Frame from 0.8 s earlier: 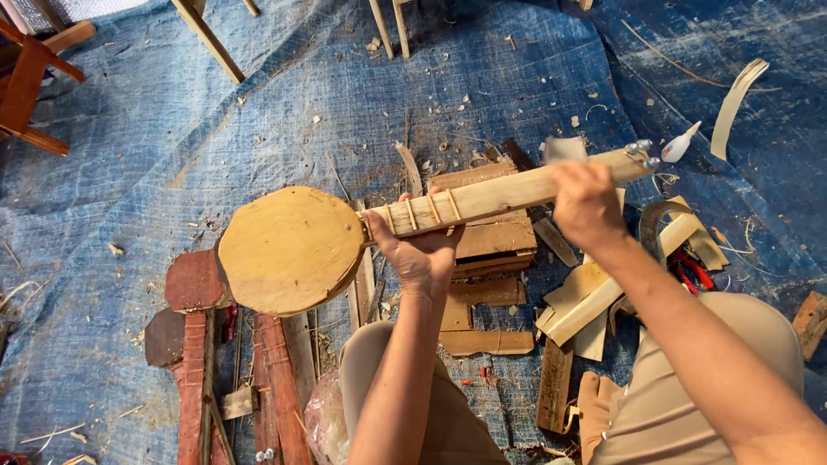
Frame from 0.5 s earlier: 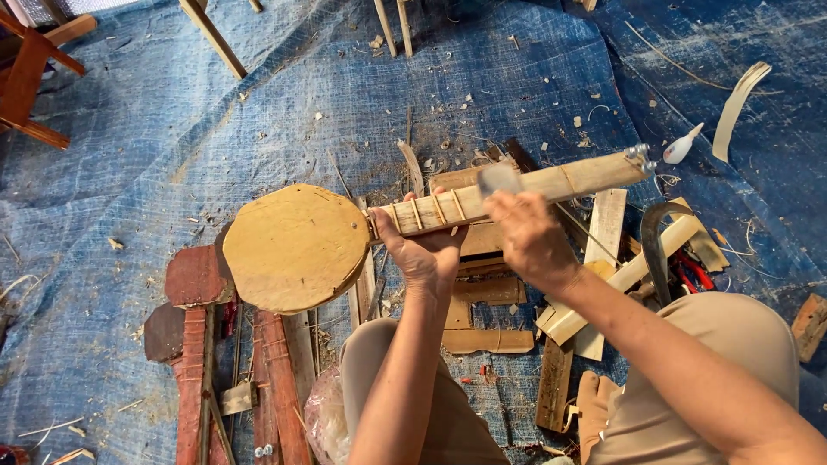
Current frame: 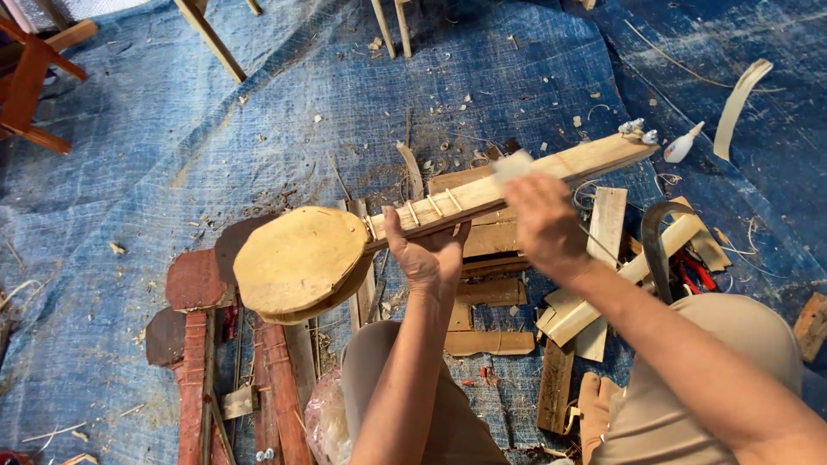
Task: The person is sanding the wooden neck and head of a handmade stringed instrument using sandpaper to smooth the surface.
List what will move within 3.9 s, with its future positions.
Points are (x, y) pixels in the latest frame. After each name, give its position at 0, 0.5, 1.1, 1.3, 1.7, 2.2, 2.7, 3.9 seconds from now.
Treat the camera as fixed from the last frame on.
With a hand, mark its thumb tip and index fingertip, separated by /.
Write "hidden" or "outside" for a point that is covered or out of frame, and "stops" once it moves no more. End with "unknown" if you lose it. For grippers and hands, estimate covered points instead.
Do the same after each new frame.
unpainted wooden stringed instrument: (403, 221) (393, 227) (396, 226) (399, 223) (408, 223) (387, 214) (397, 208) (373, 229)
small piece of sandpaper: (514, 169) (518, 170) (492, 190) (507, 183) (488, 192) hidden hidden (530, 171)
left hand: (381, 212)/(408, 201) (372, 217)/(402, 208) (377, 214)/(406, 203) (375, 216)/(408, 202) (384, 213)/(415, 201) (372, 209)/(407, 194) (390, 195)/(409, 193) (337, 220)/(370, 210)
right hand: (527, 202)/(505, 191) (524, 199)/(503, 184) (511, 215)/(482, 203) (524, 208)/(498, 198) (511, 221)/(481, 211) (524, 229)/(502, 216) (498, 248)/(501, 229) (534, 203)/(518, 186)

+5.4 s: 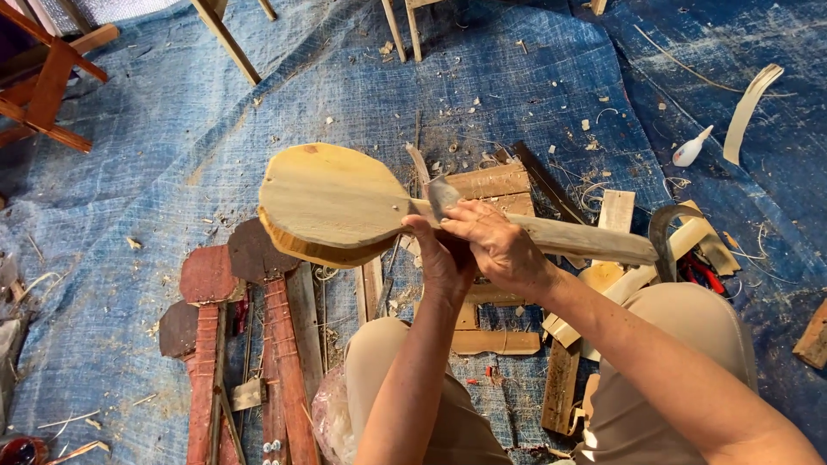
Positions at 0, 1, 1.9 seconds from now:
unpainted wooden stringed instrument: (426, 216) (386, 221) (363, 223)
small piece of sandpaper: (445, 198) (527, 230) (524, 231)
left hand: (402, 220)/(441, 193) (353, 203)/(383, 201) (448, 216)/(432, 190)
right hand: (470, 232)/(438, 225) (508, 200)/(510, 196) (511, 245)/(495, 199)

